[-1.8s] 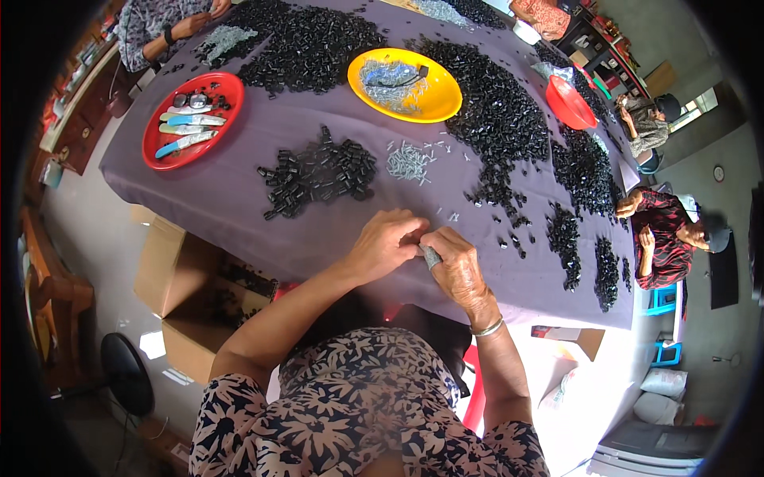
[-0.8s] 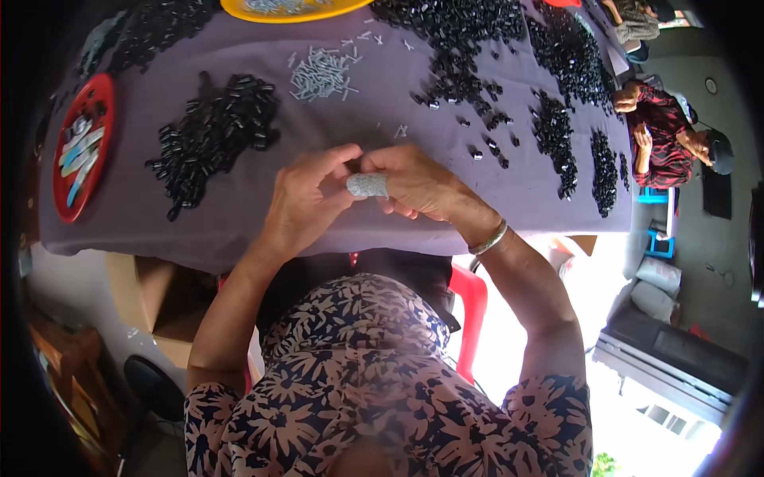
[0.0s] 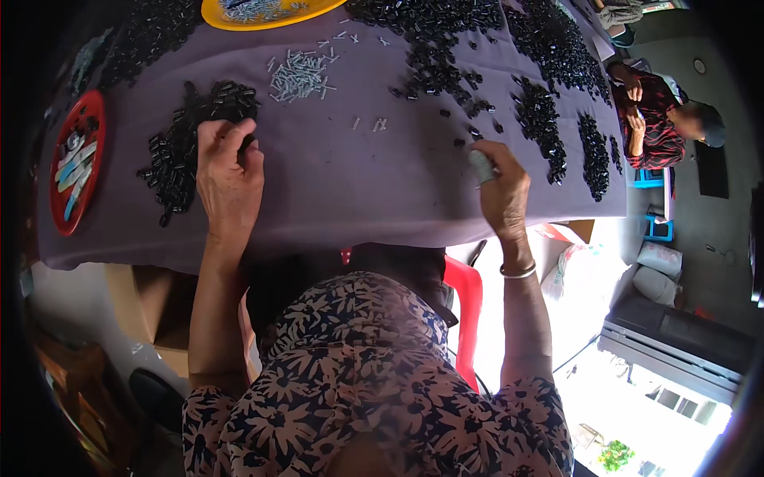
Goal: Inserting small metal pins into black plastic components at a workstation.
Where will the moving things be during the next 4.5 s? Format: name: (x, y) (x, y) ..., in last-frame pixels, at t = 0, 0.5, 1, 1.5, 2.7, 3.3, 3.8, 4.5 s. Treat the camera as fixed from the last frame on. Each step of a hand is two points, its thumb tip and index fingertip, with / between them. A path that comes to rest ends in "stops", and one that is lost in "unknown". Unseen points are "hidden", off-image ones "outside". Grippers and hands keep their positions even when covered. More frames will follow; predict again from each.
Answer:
small black plastic component: hidden hidden hidden hidden (335, 159) (323, 153) (320, 152) (330, 163)
left hand: (256, 140)/(254, 122) (331, 173)/(333, 163) (332, 175)/(334, 166) (337, 173)/(336, 156) (331, 167)/(330, 158) (325, 161)/(316, 156) (325, 160)/(317, 154) (301, 158)/(306, 152)
right hand: (470, 156)/(469, 145) (460, 154)/(455, 140) (471, 113)/(455, 100) (398, 135)/(392, 122) (376, 113)/(367, 111) (331, 149)/(326, 143) (332, 151)/(321, 142) (328, 156)/(320, 150)

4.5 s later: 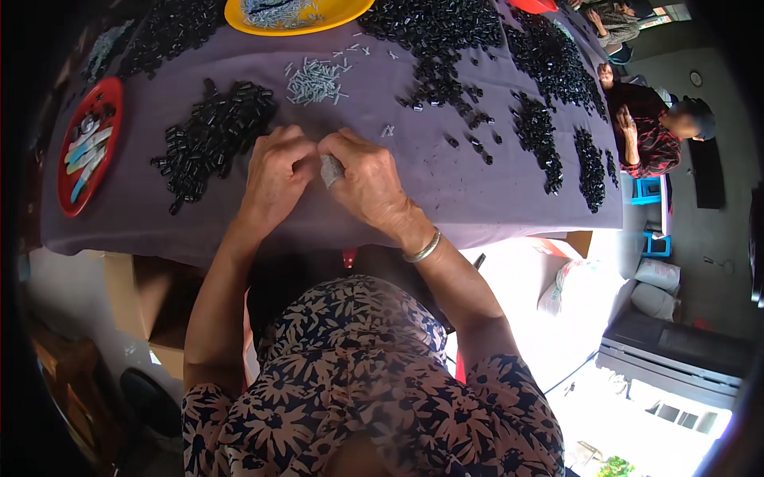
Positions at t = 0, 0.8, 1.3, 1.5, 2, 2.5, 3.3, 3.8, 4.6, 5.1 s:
small black plastic component: (335, 166) (344, 178) (352, 172) (351, 173) (353, 171) (345, 168) (350, 161) hidden hidden hidden
small black plastic cap: hidden hidden (486, 156) (399, 164) (357, 168) (348, 168) hidden hidden hidden hidden
left hand: (306, 161)/(312, 155) (342, 180)/(339, 173) (348, 179)/(345, 171) (349, 179)/(345, 170) (353, 180)/(349, 172) (349, 181)/(350, 162) (356, 182)/(354, 143) (343, 188)/(348, 161) (283, 146)/(288, 127) (300, 156)/(301, 142)
right hand: (333, 160)/(326, 152) (501, 159)/(502, 147) (482, 161)/(485, 153) (409, 167)/(411, 156) (368, 171)/(357, 160) (360, 174)/(353, 164) (354, 176)/(360, 175) (348, 187)/(357, 185) (476, 115)/(484, 105) (485, 128)/(489, 112)

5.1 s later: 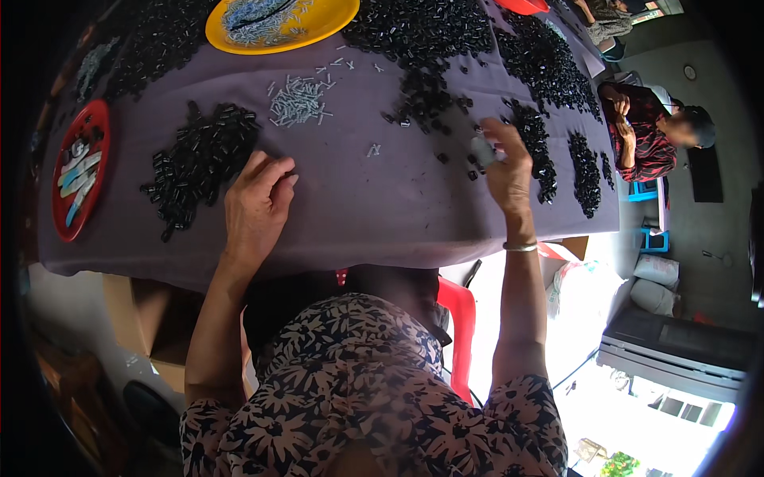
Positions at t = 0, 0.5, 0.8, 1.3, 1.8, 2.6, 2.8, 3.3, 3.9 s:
small black plastic component: hidden hidden hidden hidden hidden (331, 193) (314, 173) (314, 183) (312, 180)
left hand: (289, 178)/(289, 163) (288, 175)/(288, 164) (292, 174)/(292, 164) (294, 173)/(292, 161) (325, 195)/(322, 167) (333, 202)/(331, 181) (312, 189)/(314, 170) (308, 189)/(311, 175) (308, 186)/(310, 174)
right hand: (477, 140)/(481, 124) (531, 165)/(537, 160) (479, 160)/(477, 146) (431, 124)/(427, 117) (359, 177)/(355, 168) (339, 196)/(328, 184) (336, 189)/(322, 171) (352, 227)/(344, 214) (371, 217)/(368, 203)

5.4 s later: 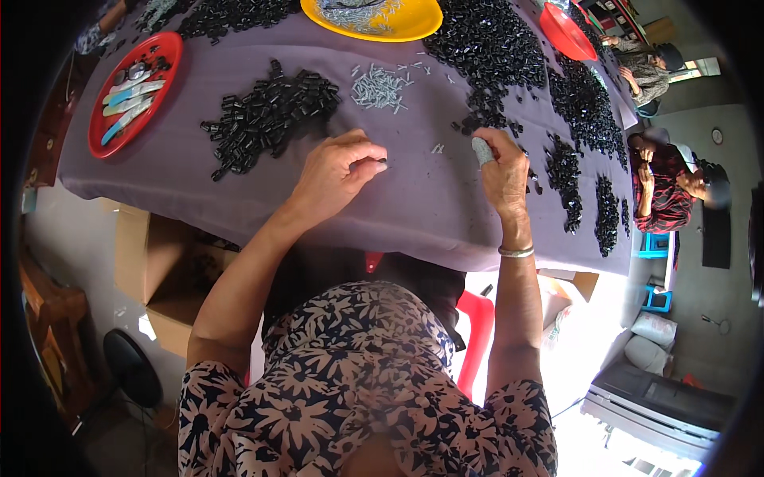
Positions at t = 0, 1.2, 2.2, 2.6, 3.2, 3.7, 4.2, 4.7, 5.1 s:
right hand: (478, 145)/(477, 133) (451, 148)/(452, 147) (444, 133)/(453, 136) (462, 136)/(461, 135) (395, 144)/(403, 138) (401, 142)/(409, 138) (397, 133)/(402, 128) (407, 130)/(405, 133) (407, 151)/(409, 142)

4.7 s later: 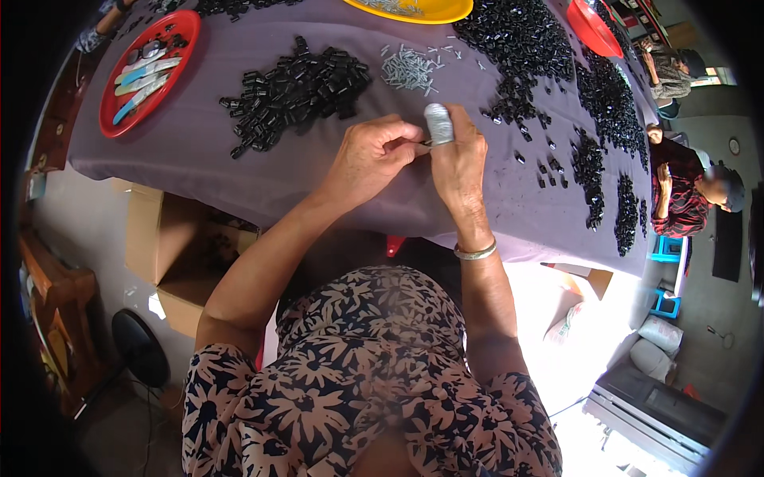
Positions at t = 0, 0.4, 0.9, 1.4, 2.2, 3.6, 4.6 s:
small black plastic component: (424, 143) (424, 140) (406, 136) (419, 143) (423, 139) (427, 150) hidden
left hand: (417, 149)/(420, 140) (419, 146)/(418, 138) (408, 144)/(413, 137) (410, 149)/(416, 139) (418, 145)/(427, 137) (427, 160)/(431, 122) (418, 186)/(437, 151)
right hand: (436, 114)/(433, 117) (435, 135)/(438, 126) (416, 137)/(418, 133) (536, 167)/(533, 147) (512, 159)/(511, 150) (438, 155)/(433, 146) (419, 183)/(425, 179)

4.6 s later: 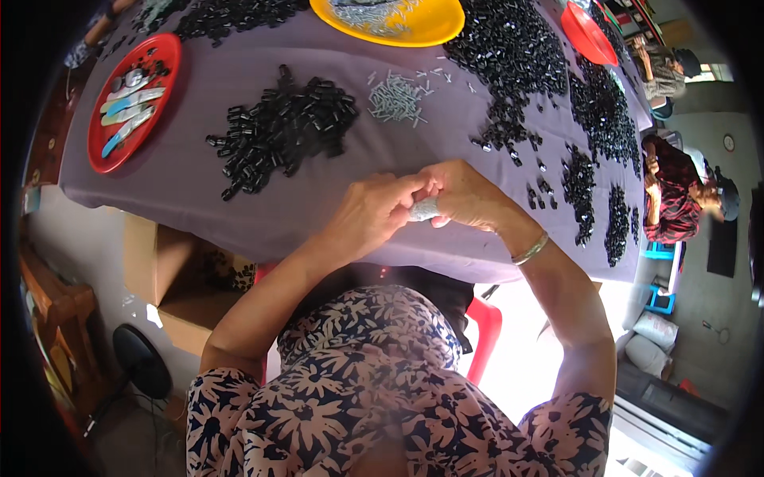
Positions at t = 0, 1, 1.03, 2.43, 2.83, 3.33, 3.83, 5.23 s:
small black plastic component: hidden hidden hidden hidden hidden (418, 194) (418, 204) (412, 178)
left hand: (408, 217)/(427, 184) (358, 155)/(365, 134) (367, 162)/(372, 141) (406, 176)/(368, 200) (409, 178)/(389, 183) (417, 208)/(422, 183) (413, 213)/(423, 194) (410, 187)/(414, 176)
right hand: (409, 214)/(415, 209) (479, 233)/(483, 224) (480, 232)/(484, 224) (502, 160)/(493, 150) (503, 169)/(500, 165) (423, 201)/(421, 191) (422, 207)/(425, 199) (434, 171)/(432, 169)

